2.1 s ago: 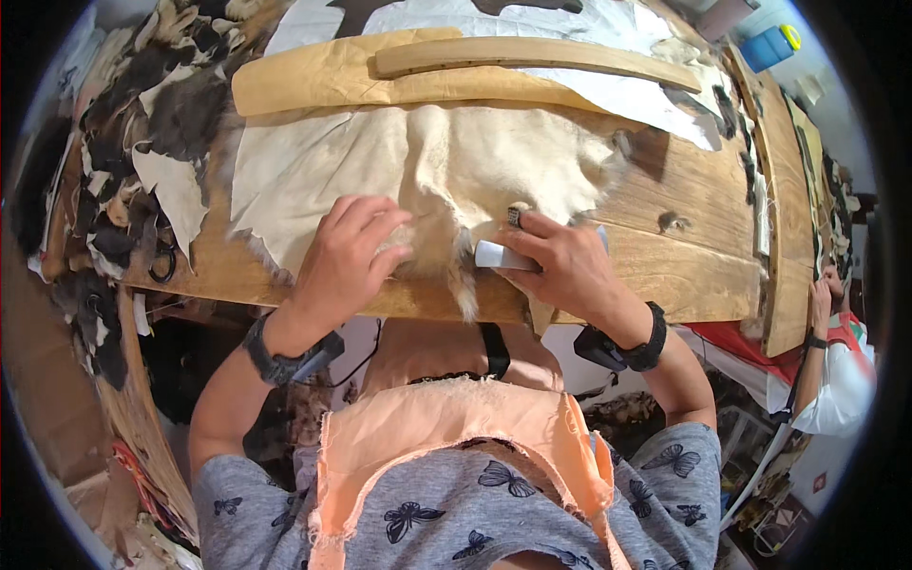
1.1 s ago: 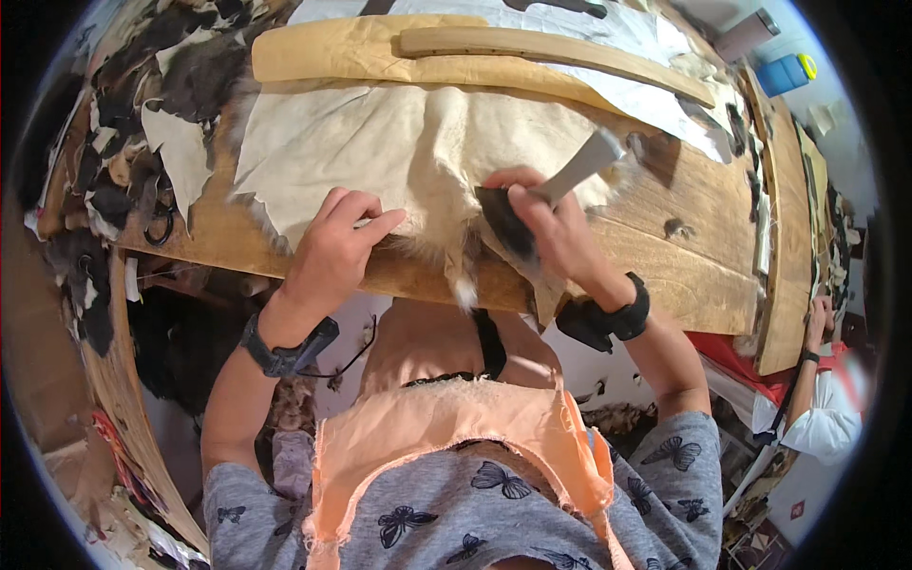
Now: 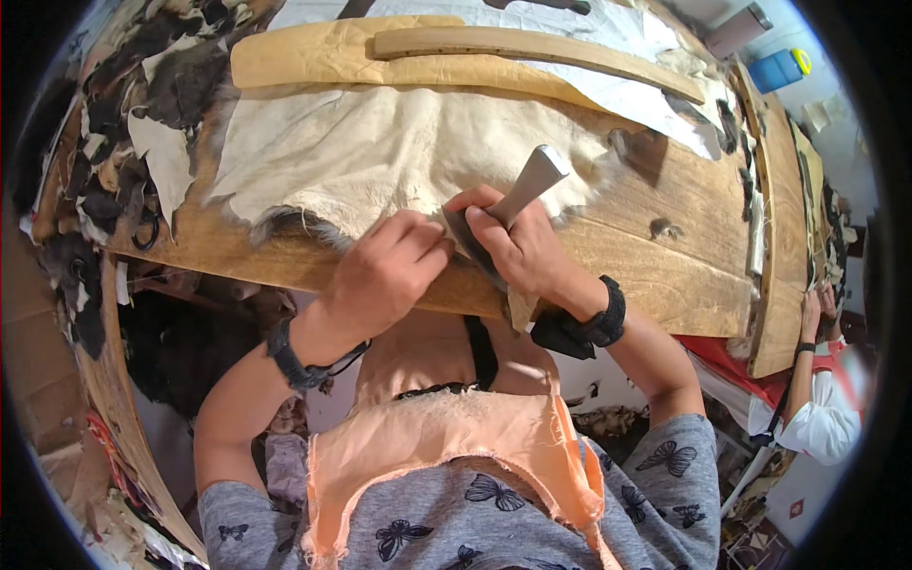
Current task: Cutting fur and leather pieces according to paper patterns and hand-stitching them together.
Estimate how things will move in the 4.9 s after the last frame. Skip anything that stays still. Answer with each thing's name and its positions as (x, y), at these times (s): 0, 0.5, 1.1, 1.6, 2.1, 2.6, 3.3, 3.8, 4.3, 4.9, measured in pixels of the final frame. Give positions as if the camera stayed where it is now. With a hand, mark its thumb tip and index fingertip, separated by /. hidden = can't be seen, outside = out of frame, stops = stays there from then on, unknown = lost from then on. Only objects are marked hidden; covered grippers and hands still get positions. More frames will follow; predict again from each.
silver-handled fur knife: (506, 208) (508, 211) (515, 246) (489, 221) (474, 171) (459, 164) (463, 165) (470, 148) stops
cream-backed gray fur pelt: (413, 157) (413, 156) (411, 156) (409, 154) (405, 149) (401, 150) stops
left hand: (422, 263)/(445, 238) (435, 259)/(444, 243) (436, 261)/(441, 255) (433, 246)/(444, 229) (416, 241)/(427, 222) (324, 226)/(325, 183) (288, 241)/(301, 224) (273, 212)/(294, 199) (426, 247)/(422, 204) (392, 207)/(395, 202)
right hand: (475, 213)/(459, 212) (478, 219)/(462, 215) (482, 250)/(471, 236) (457, 225)/(456, 216) (442, 189)/(430, 183) (429, 180)/(422, 171) (429, 190)/(420, 181) (436, 168)/(429, 163) (438, 170)/(426, 166) (433, 173)/(433, 169)

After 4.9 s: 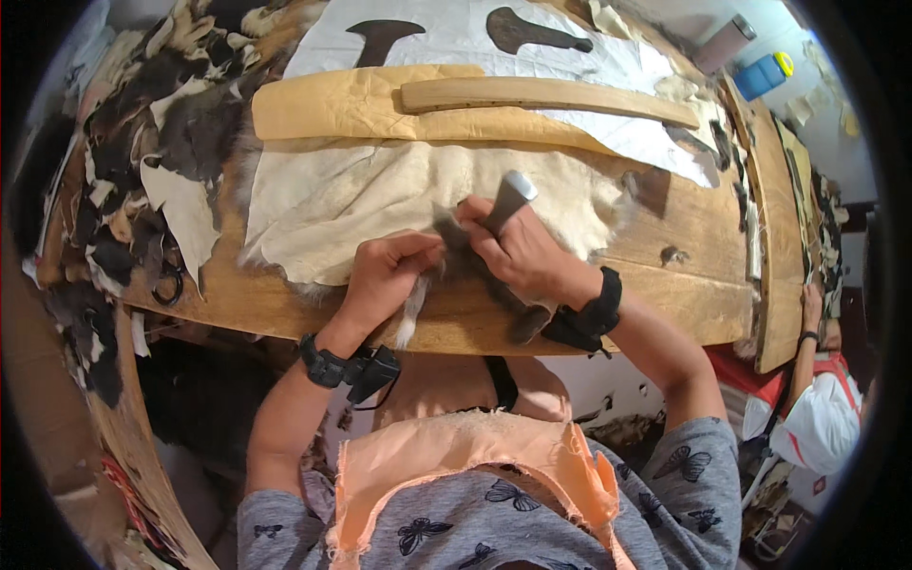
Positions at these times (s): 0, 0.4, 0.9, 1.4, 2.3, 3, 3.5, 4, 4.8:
silver-handled fur knife: (500, 209) (475, 186) (453, 164) (484, 191) (542, 247) (546, 213) (542, 213) (551, 249) (585, 239)
cream-backed gray fur pelt: (428, 199) (433, 190) (428, 178) (427, 195) (450, 202) (449, 214) (433, 223) (440, 219) (440, 219)
left hand: (429, 260)/(432, 255) (414, 242)/(425, 236) (343, 198)/(353, 180) (294, 180)/(303, 151) (328, 198)/(340, 175) (409, 250)/(427, 214) (366, 247)/(348, 194) (371, 264)/(345, 194) (480, 330)/(466, 246)
right hand: (471, 230)/(470, 225) (450, 214)/(450, 205) (432, 180)/(427, 178) (468, 211)/(453, 212) (550, 252)/(533, 223) (549, 235)/(546, 214) (530, 225)/(548, 224) (532, 264)/(547, 258) (573, 247)/(579, 235)

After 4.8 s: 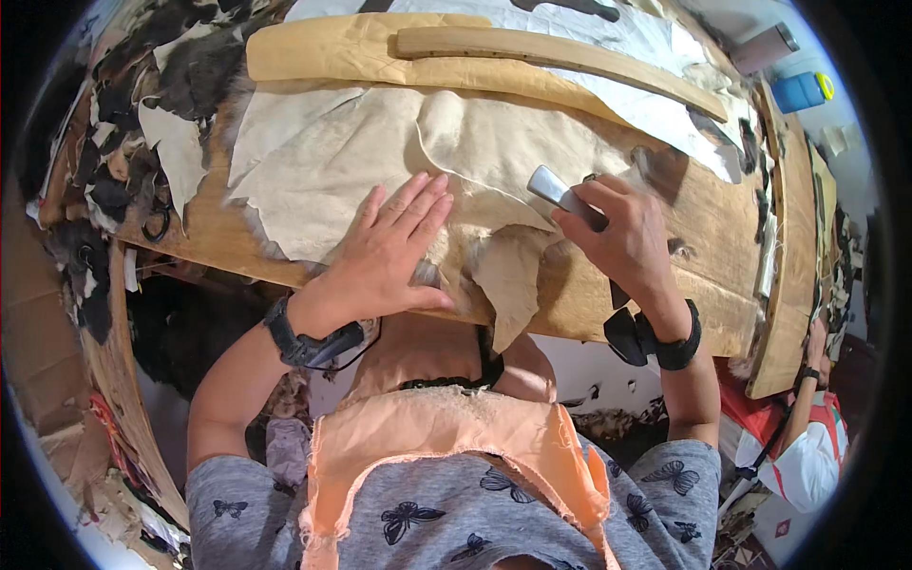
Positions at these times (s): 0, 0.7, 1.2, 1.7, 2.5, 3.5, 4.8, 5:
silver-handled fur knife: (581, 211) (540, 209) (491, 252) (547, 217) (558, 198) (438, 117) (446, 145) (445, 147)
cream-backed gray fur pelt: (439, 165) (428, 166) (424, 161) (429, 165) (430, 164) (412, 160) (414, 170) (421, 171)
left hand: (454, 292)/(450, 200) (350, 179)/(353, 163) (342, 181)/(363, 174) (364, 195)/(372, 185) (340, 199)/(340, 188) (338, 200)/(338, 184) (387, 240)/(359, 229) (389, 251)/(358, 246)
right hand: (566, 216)/(576, 206) (528, 215)/(539, 198) (488, 270)/(469, 231) (535, 226)/(532, 199) (547, 206)/(547, 181) (411, 144)/(429, 135) (430, 161)/(450, 140) (424, 159)/(443, 134)

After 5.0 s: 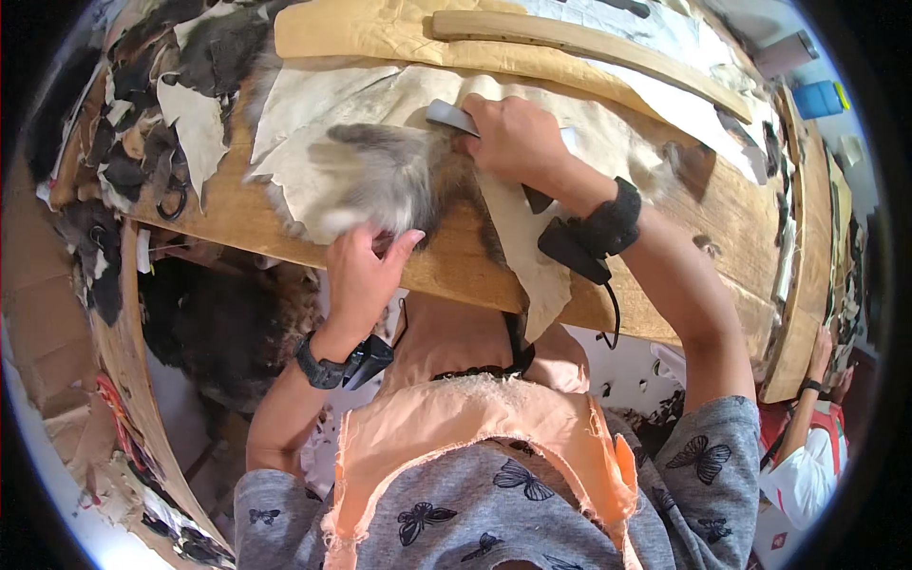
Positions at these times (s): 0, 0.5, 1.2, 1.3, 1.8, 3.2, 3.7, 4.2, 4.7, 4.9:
silver-handled fur knife: (477, 131) (639, 124) (377, 171) (383, 177) (397, 195) (396, 168) (410, 150) (416, 124) (459, 209) (567, 168)
cream-backed gray fur pelt: (453, 154) (452, 153) (420, 130) (420, 130) (444, 141) (460, 120) (447, 107) (424, 129) (444, 123) (444, 123)
gray fur offcut: hidden hidden hidden hidden hidden (465, 243) (465, 223) (532, 221) (565, 146) (565, 146)
left hand: (418, 234)/(386, 229) (451, 253)/(440, 206) (428, 217)/(433, 193) (421, 197)/(423, 190) (437, 232)/(429, 202) (443, 226)/(437, 179) (441, 198)/(447, 153) (455, 156)/(453, 138) (481, 253)/(493, 220) (467, 230)/(482, 170)
right hand: (456, 142)/(475, 118) (607, 121)/(620, 111) (399, 203)/(411, 177) (449, 232)/(453, 215) (463, 262)/(468, 252) (474, 213)/(477, 205) (480, 209)/(480, 193) (567, 222)/(566, 205) (420, 228)/(429, 161) (522, 189)/(513, 180)

